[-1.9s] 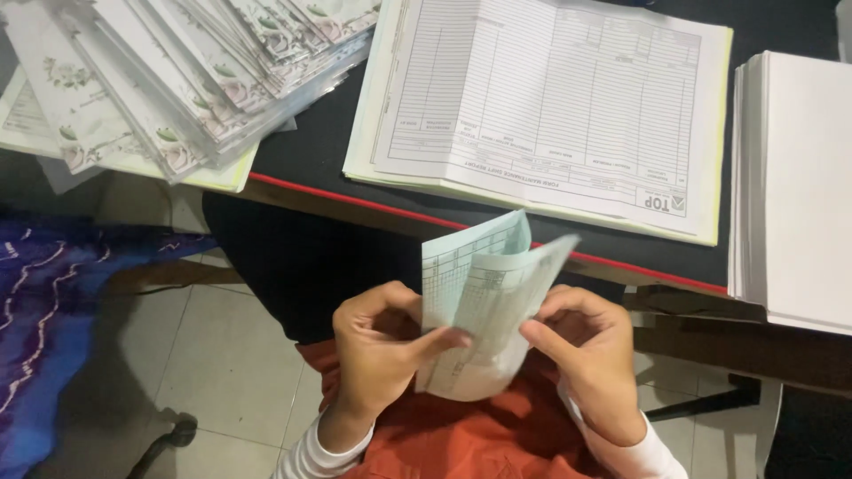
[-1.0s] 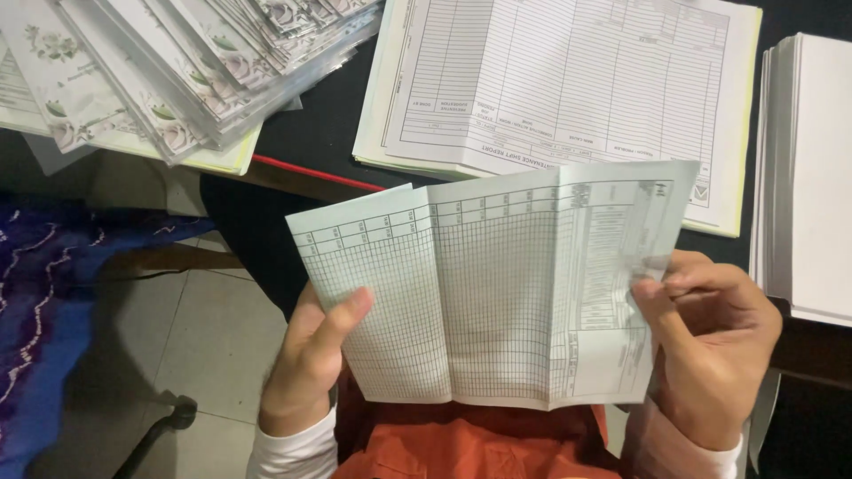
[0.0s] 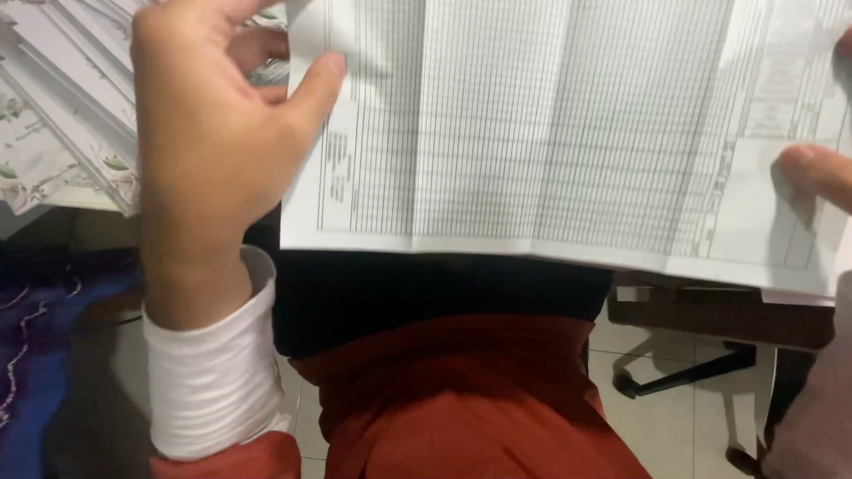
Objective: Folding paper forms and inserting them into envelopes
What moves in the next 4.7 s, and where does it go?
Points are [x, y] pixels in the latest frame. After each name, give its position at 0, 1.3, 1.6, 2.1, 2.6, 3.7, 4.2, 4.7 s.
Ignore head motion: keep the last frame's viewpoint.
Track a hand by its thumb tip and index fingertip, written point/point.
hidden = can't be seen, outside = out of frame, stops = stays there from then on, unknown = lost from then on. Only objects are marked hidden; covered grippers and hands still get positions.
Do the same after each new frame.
pale green grid form: [559, 113] [527, 100] [520, 99] [515, 97] [517, 100] [526, 88] stops
pile of floral invitation cards: [67, 106] [67, 106] [67, 106] [67, 106] [67, 106] [67, 106] [67, 106] [129, 43]
left hand: [340, 56]/outside [568, 76]/outside [640, 28]/outside [613, 40]/outside [513, 21]/outside [457, 169]/[429, 139] [318, 86]/outside [301, 27]/outside
right hand: [778, 162]/[779, 152] [583, 210]/[594, 157] [581, 211]/[587, 169] [597, 200]/[593, 167] [592, 201]/[585, 171] [564, 210]/[581, 175] stops

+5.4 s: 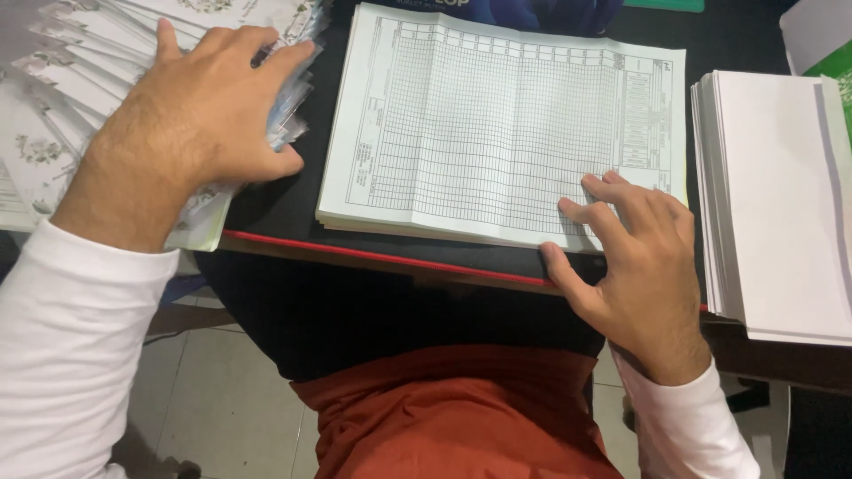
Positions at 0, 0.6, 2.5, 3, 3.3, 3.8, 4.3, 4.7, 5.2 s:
blue Paperline envelope box: [506, 12] [506, 12] hidden [132, 168] [211, 121] [220, 84] [232, 75] [273, 73] [265, 75]
pile of floral invitation cards: [140, 87] [11, 101] stops
left hand: [289, 159]/[307, 43] [335, 71]/outside unknown
right hand: [546, 244]/[565, 213] [549, 244]/[567, 212] [554, 237]/[567, 212] [551, 231]/[565, 209] [546, 232]/[563, 205] [532, 244]/[537, 194] [532, 259]/[543, 182] [410, 221]/[378, 194] [319, 65]/[206, 9]

